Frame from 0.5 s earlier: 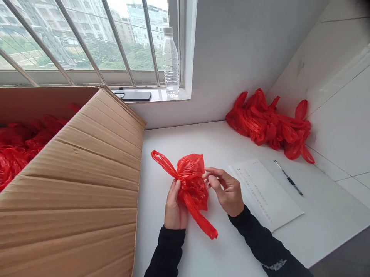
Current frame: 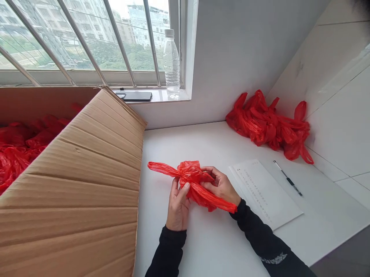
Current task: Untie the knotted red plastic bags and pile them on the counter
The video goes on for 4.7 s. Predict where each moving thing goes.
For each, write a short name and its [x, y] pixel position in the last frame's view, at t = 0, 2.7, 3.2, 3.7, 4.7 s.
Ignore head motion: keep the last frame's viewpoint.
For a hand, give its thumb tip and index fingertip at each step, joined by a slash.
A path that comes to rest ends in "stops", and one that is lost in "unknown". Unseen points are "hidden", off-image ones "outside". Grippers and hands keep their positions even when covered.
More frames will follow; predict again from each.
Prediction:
knotted red plastic bag: hidden [239, 110] [232, 113] [205, 117] [145, 160]
right hand: [202, 181]/[200, 171] [229, 130]/[230, 126] [231, 121]/[233, 119] [226, 110]/[218, 114] [167, 158]/[168, 172]

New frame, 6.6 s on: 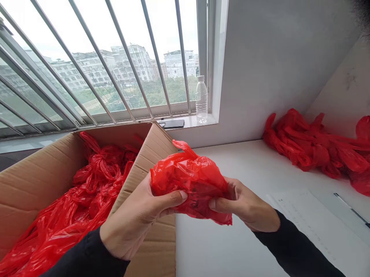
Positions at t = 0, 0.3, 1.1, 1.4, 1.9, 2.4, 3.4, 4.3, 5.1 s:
knotted red plastic bag: [190, 185] [189, 186] [189, 182] [204, 164] [182, 201] [190, 205] [197, 215] [192, 212] [195, 214]
left hand: [192, 188]/[191, 166] [190, 189]/[185, 163] [185, 184]/[179, 159] [188, 181]/[175, 165] [178, 180]/[188, 177] [196, 190]/[199, 181] [208, 208]/[206, 205] unknown
right hand: [212, 205]/[200, 191] [213, 207]/[198, 192] [214, 204]/[200, 185] [217, 182]/[210, 174] [209, 210]/[203, 197] [215, 185]/[215, 172] [215, 183]/[215, 182] [214, 202]/[194, 179] [216, 190]/[205, 180]

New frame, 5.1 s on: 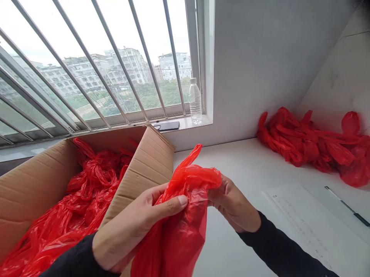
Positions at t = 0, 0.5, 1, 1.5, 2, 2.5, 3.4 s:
knotted red plastic bag: [182, 215] [182, 216] [177, 213] [185, 212] [183, 209] [183, 206] [176, 196]
left hand: [194, 205]/[197, 196] [190, 201]/[190, 201] [186, 194]/[187, 193] [199, 210]/[198, 193] [193, 218]/[196, 195] [190, 215]/[192, 209] [180, 212]/[187, 178]
right hand: [206, 191]/[197, 181] [205, 192]/[202, 191] [202, 191]/[193, 183] [203, 189]/[196, 179] [192, 204]/[193, 175] [193, 202]/[195, 173] [188, 217]/[196, 170]

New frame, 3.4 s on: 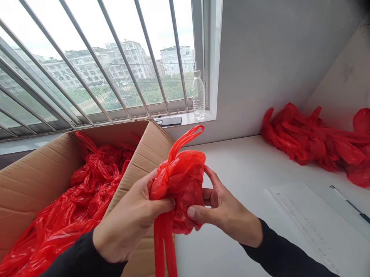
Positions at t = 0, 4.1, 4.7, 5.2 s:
knotted red plastic bag: hidden [235, 149] [218, 184] [207, 204]
left hand: [183, 206]/[190, 173] [210, 221]/[217, 215] [198, 179]/[200, 166] [196, 182]/[204, 179]
right hand: [192, 212]/[198, 166] [241, 140]/[238, 143] [245, 152]/[232, 165] [206, 177]/[203, 174]

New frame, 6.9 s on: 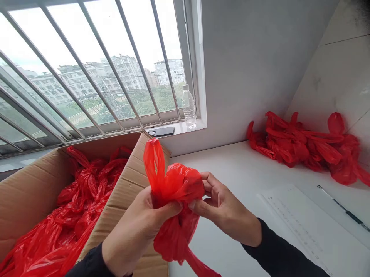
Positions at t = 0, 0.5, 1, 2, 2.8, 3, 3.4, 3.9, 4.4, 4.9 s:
knotted red plastic bag: [178, 206] [182, 215] [184, 209] [178, 213] [185, 221] [173, 205] [177, 201] [186, 205] [202, 209] [200, 202]
left hand: [188, 202]/[184, 203] [187, 207]/[189, 205] [182, 230]/[180, 225] [185, 195]/[181, 205] [195, 205]/[189, 213] [177, 182]/[179, 187] [179, 194]/[185, 180] [186, 199]/[187, 173] [182, 189]/[189, 190] [172, 181]/[174, 181]
right hand: [190, 202]/[189, 186] [189, 205]/[188, 191] [188, 209]/[189, 198] [204, 177]/[192, 178] [198, 182]/[187, 181] [199, 179]/[186, 186] [191, 192]/[187, 195] [185, 206]/[184, 188] [205, 191]/[193, 181] [202, 182]/[192, 179]

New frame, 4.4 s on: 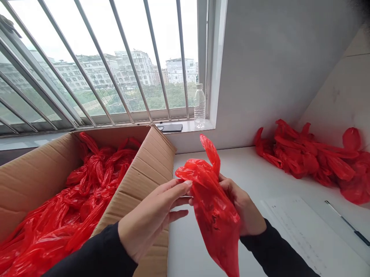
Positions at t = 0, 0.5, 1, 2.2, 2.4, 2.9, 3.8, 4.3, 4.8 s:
knotted red plastic bag: [212, 204] [209, 198] [194, 194] [188, 199] [191, 201] [188, 205] [195, 201] [202, 207] [188, 198]
left hand: [193, 182]/[198, 185] [184, 174]/[184, 175] [200, 195]/[198, 181] [200, 194]/[195, 177] [199, 208]/[203, 179] [202, 198]/[202, 182] [205, 200]/[204, 185] [204, 197]/[203, 179] [177, 164]/[176, 170]
right hand: [216, 187]/[204, 177] [212, 178]/[202, 174] [212, 182]/[203, 166] [211, 181]/[204, 171] [212, 171]/[204, 171] [211, 174]/[204, 167] [214, 171]/[210, 175] [201, 196]/[201, 196] [199, 202]/[201, 185]

